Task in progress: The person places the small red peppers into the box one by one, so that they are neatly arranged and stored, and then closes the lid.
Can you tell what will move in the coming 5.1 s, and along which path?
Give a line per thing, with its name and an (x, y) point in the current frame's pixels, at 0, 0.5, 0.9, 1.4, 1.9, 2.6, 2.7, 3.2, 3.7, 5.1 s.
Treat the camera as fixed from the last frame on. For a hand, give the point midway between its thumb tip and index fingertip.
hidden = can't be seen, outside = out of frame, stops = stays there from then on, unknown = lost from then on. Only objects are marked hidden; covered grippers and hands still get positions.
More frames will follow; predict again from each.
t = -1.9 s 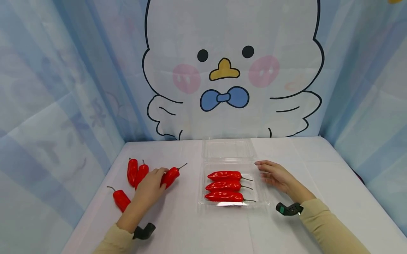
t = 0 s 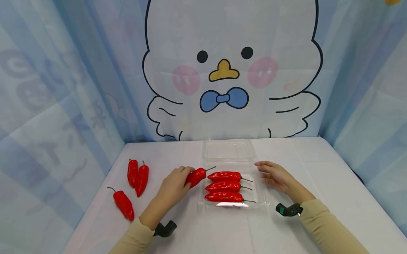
red pepper: (193, 179) (200, 178) (205, 177) (213, 179) (225, 184) (229, 194) stops
left hand: (194, 179) (200, 177) (205, 176) (213, 179) (224, 183) (230, 193) (230, 193) (228, 192) (220, 190) (171, 191)

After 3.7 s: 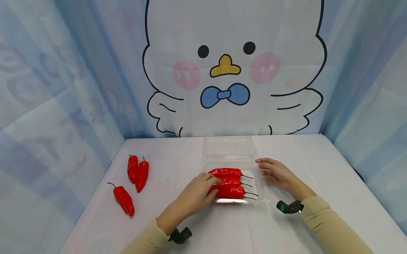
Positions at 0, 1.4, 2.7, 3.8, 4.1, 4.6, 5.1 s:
red pepper: (124, 200) (124, 200) (126, 200) (127, 201) (129, 203) (136, 198) (147, 192)
left hand: (220, 187) (171, 188) (123, 193) (131, 195) (135, 197) (142, 193) (152, 191)

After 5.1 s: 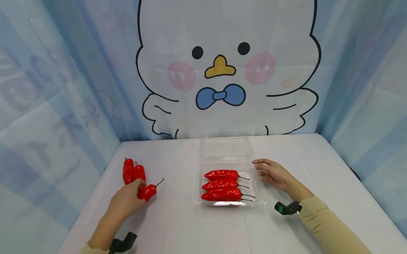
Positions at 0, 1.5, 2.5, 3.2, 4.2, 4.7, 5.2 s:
red pepper: (142, 196) (179, 179) (205, 176) (221, 180) (221, 183) stops
left hand: (148, 195) (184, 179) (208, 175) (224, 178) (221, 177) (210, 174) (187, 172)

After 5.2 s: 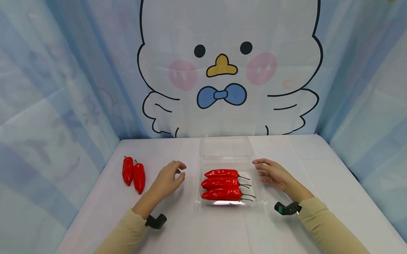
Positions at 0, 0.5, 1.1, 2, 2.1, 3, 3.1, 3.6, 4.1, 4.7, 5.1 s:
red pepper: (139, 176) (139, 176) (141, 175) (144, 175) (145, 175) (153, 170) (155, 170) (162, 166) (170, 164) (183, 163) (196, 161)
left hand: (187, 171) (168, 175) (147, 174) (146, 176) (146, 176) (155, 173) (156, 172) (163, 166) (170, 165) (182, 162) (194, 160)

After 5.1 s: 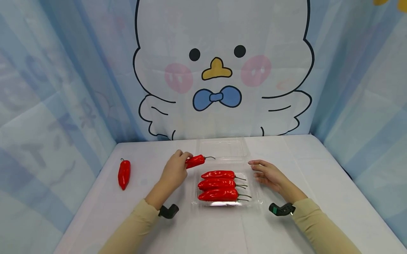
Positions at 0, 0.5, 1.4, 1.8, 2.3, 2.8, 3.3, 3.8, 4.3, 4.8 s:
red pepper: (192, 162) (205, 164) (220, 174) stops
left hand: (190, 161) (203, 163) (219, 172) (218, 175) (208, 173) (196, 170) (179, 166) (163, 165) (145, 169) (128, 170)

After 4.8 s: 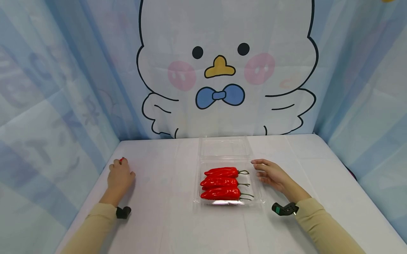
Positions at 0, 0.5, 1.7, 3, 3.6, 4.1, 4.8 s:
red pepper: (122, 166) (122, 167) (133, 167) (167, 162) (183, 158) (192, 158) (200, 159)
left hand: (131, 168) (122, 166) (132, 168) (165, 160) (181, 158) (190, 157) (198, 158)

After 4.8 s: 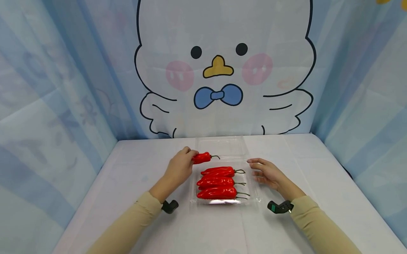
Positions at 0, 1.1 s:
red pepper: (199, 159) (216, 165)
left hand: (197, 158) (212, 163)

